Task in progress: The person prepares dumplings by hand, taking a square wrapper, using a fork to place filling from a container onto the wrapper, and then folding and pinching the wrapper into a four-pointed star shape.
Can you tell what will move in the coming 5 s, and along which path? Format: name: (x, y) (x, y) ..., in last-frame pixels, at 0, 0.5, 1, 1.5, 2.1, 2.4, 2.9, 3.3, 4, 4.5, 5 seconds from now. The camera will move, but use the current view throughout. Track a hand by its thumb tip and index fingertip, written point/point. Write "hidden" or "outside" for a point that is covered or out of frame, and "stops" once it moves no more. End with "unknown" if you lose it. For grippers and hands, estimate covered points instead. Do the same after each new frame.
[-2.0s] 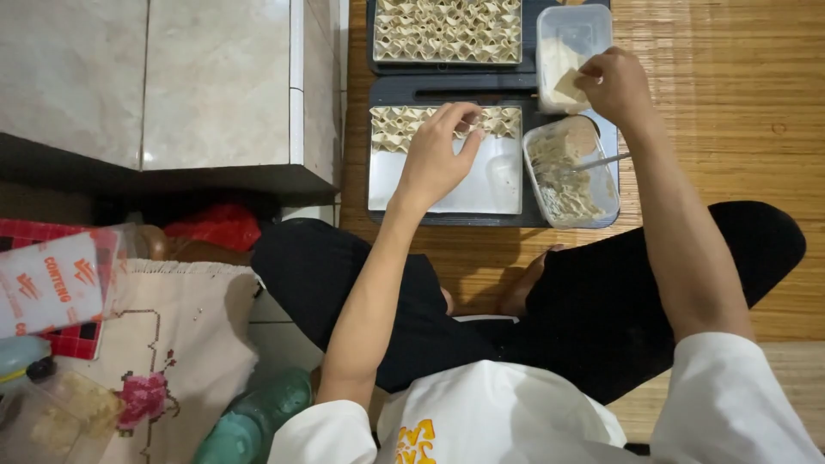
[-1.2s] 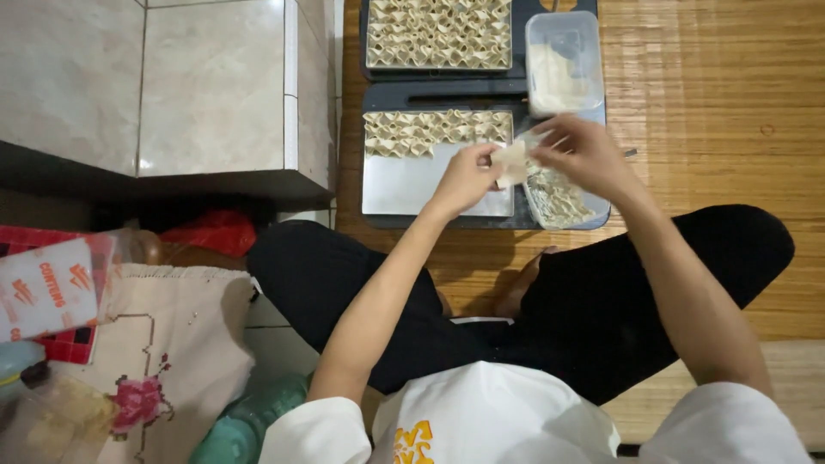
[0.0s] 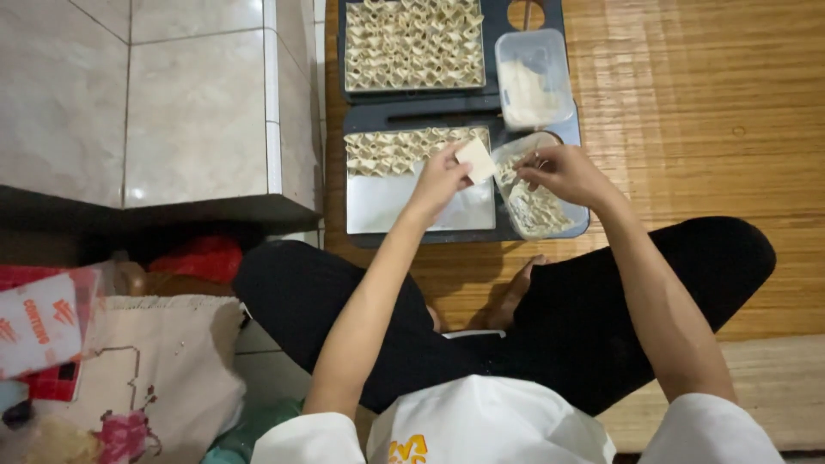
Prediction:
square dumpling wrapper: (476, 161) (504, 166) (497, 173) (498, 174) (501, 175) (500, 175) (499, 174) (501, 175) (499, 174) stops
metal fork: (526, 168) (566, 158) (577, 152) (572, 152) (561, 158) (558, 159) (556, 158) (567, 152) (555, 154) (556, 156) (578, 144)
left hand: (473, 164)/(468, 143) (500, 171)/(503, 153) (494, 179)/(498, 162) (494, 179)/(498, 162) (495, 181)/(501, 164) (494, 181)/(499, 164) (495, 180)/(500, 163) (494, 180)/(499, 163) (495, 179)/(498, 162) (494, 178)/(498, 162) (492, 173)/(492, 157)
right hand: (519, 174)/(521, 174) (552, 145)/(566, 158) (563, 137)/(564, 145) (567, 135)/(564, 144) (553, 145)/(552, 154) (545, 150)/(548, 156) (552, 146)/(550, 155) (578, 132)/(570, 144) (553, 141)/(549, 150) (558, 142)/(553, 156) (600, 121)/(591, 131)

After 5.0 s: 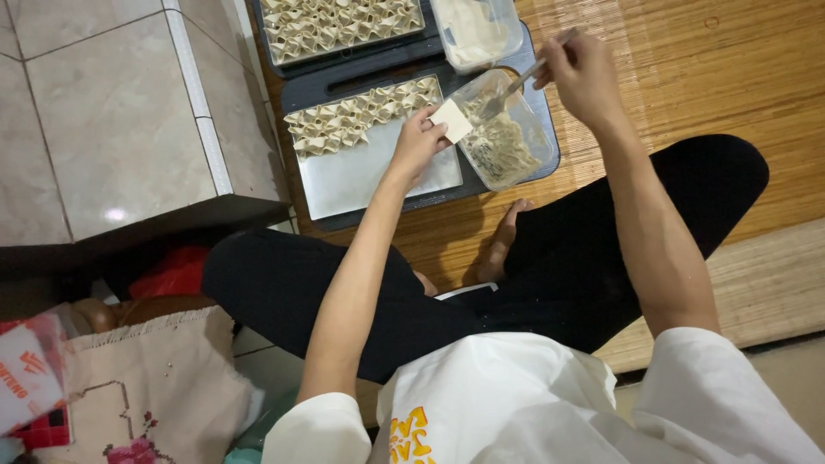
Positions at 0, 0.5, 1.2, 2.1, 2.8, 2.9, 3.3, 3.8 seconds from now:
square dumpling wrapper: (451, 120) (448, 102) (444, 95) (446, 93) (442, 96) (446, 98) (450, 107) (449, 107)
metal fork: (522, 77) (526, 40) (509, 53) (506, 59) (551, 39) (543, 56) (506, 91) (505, 93)
left hand: (447, 126)/(445, 107) (431, 103)/(437, 88) (422, 97)/(432, 80) (428, 99)/(437, 78) (424, 101)/(433, 80) (428, 103)/(435, 82) (432, 111)/(441, 93) (432, 110)/(442, 91)
right hand: (549, 44)/(541, 57) (581, 15)/(559, 29) (555, 25)/(545, 35) (546, 34)/(541, 41) outside/(596, 2) outside/(576, 20) (516, 61)/(507, 69) (517, 62)/(511, 73)

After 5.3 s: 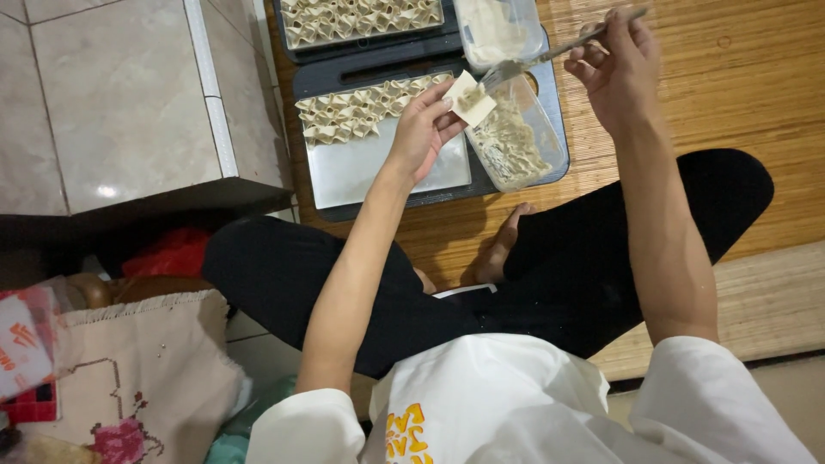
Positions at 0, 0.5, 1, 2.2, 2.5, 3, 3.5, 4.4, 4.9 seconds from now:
square dumpling wrapper: (469, 99) (469, 97) (469, 95) (465, 90) (453, 76) (444, 70) (442, 64) (432, 88) (432, 108)
metal fork: (557, 52) (552, 47) (543, 52) (557, 47) (569, 66) (544, 108) (548, 85) stops
left hand: (450, 101)/(458, 80) (449, 100)/(459, 80) (446, 98)/(456, 78) (445, 95)/(452, 72) (443, 102)/(437, 48) (449, 96)/(421, 33) (444, 85)/(414, 35) (441, 118)/(407, 68) (439, 131)/(413, 81)
right hand: (613, 10)/(598, 29) (609, 14)/(592, 35) (603, 22)/(576, 21) (613, 14)/(589, 13) (618, 26)/(598, 35) (566, 87)/(570, 86) (559, 63)/(572, 50) (444, 105)/(450, 91) (448, 122)/(455, 109)

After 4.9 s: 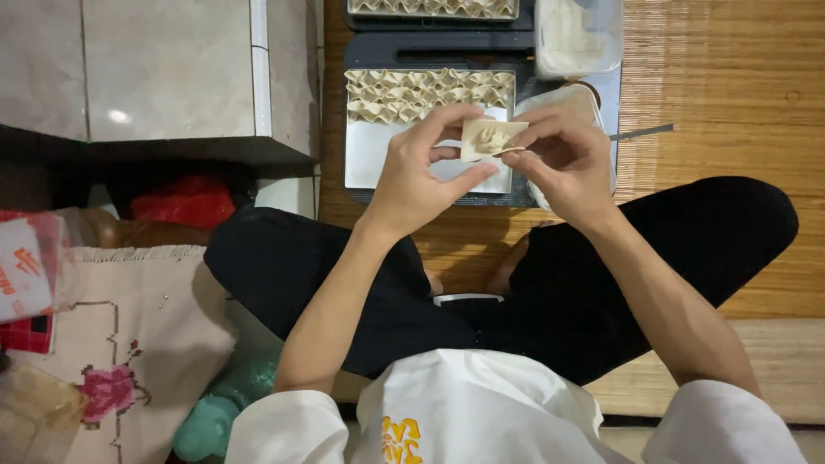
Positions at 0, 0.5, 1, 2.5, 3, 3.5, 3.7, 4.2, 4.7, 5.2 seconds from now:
square dumpling wrapper: (492, 139) (491, 135) (483, 129) (492, 132) (493, 128) (493, 120) (490, 116) (487, 114) (495, 112) (501, 107)
left hand: (496, 168)/(482, 110) (495, 150)/(491, 117) (487, 142)/(481, 107) (496, 142)/(488, 101) (497, 140)/(489, 99) (490, 134)/(463, 81) (487, 126)/(457, 90) (481, 120)/(465, 94) (482, 122)/(474, 84) (504, 154)/(476, 58)
right hand: (504, 155)/(515, 143) (499, 150)/(515, 137) (493, 143)/(509, 132) (503, 143)/(517, 136) (504, 139)/(520, 134) (504, 134)/(517, 131) (499, 134)/(512, 130) (501, 144)/(494, 142) (506, 130)/(524, 106) (512, 126)/(528, 80)

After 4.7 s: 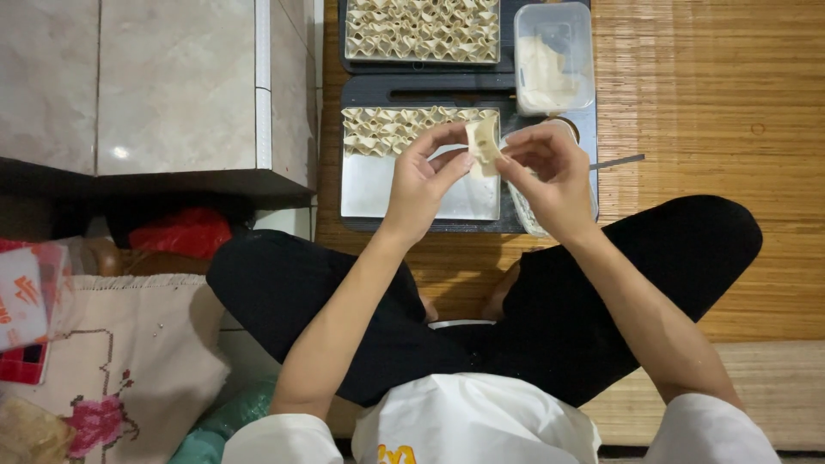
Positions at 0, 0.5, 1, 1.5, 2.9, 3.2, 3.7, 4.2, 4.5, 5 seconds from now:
left hand: (473, 153)/(464, 120) (493, 182)/(465, 99) (500, 176)/(474, 120) (491, 166)/(467, 118) (489, 163)/(474, 113) (489, 163)/(474, 113) (490, 162)/(474, 115) (489, 163)/(473, 113) (489, 163)/(471, 113) (493, 169)/(476, 123)
right hand: (494, 160)/(509, 139) (500, 157)/(512, 117) (503, 160)/(511, 115) (496, 163)/(505, 152) (497, 159)/(510, 150) (500, 159)/(512, 148) (498, 159)/(511, 149) (499, 157)/(512, 148) (500, 158)/(512, 149) (502, 160)/(517, 153)

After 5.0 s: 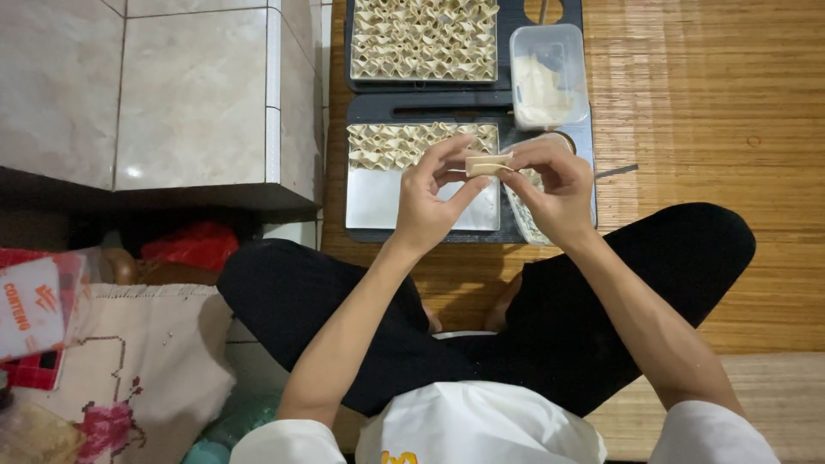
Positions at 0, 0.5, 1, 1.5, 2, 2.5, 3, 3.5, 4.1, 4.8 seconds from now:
left hand: (488, 178)/(471, 135) (488, 178)/(475, 137) (490, 174)/(476, 140) (485, 173)/(468, 138) (487, 174)/(476, 148) (485, 169)/(486, 152) (490, 172)/(490, 158) (493, 183)/(490, 158) (480, 165)/(479, 145) (479, 166)/(490, 155)

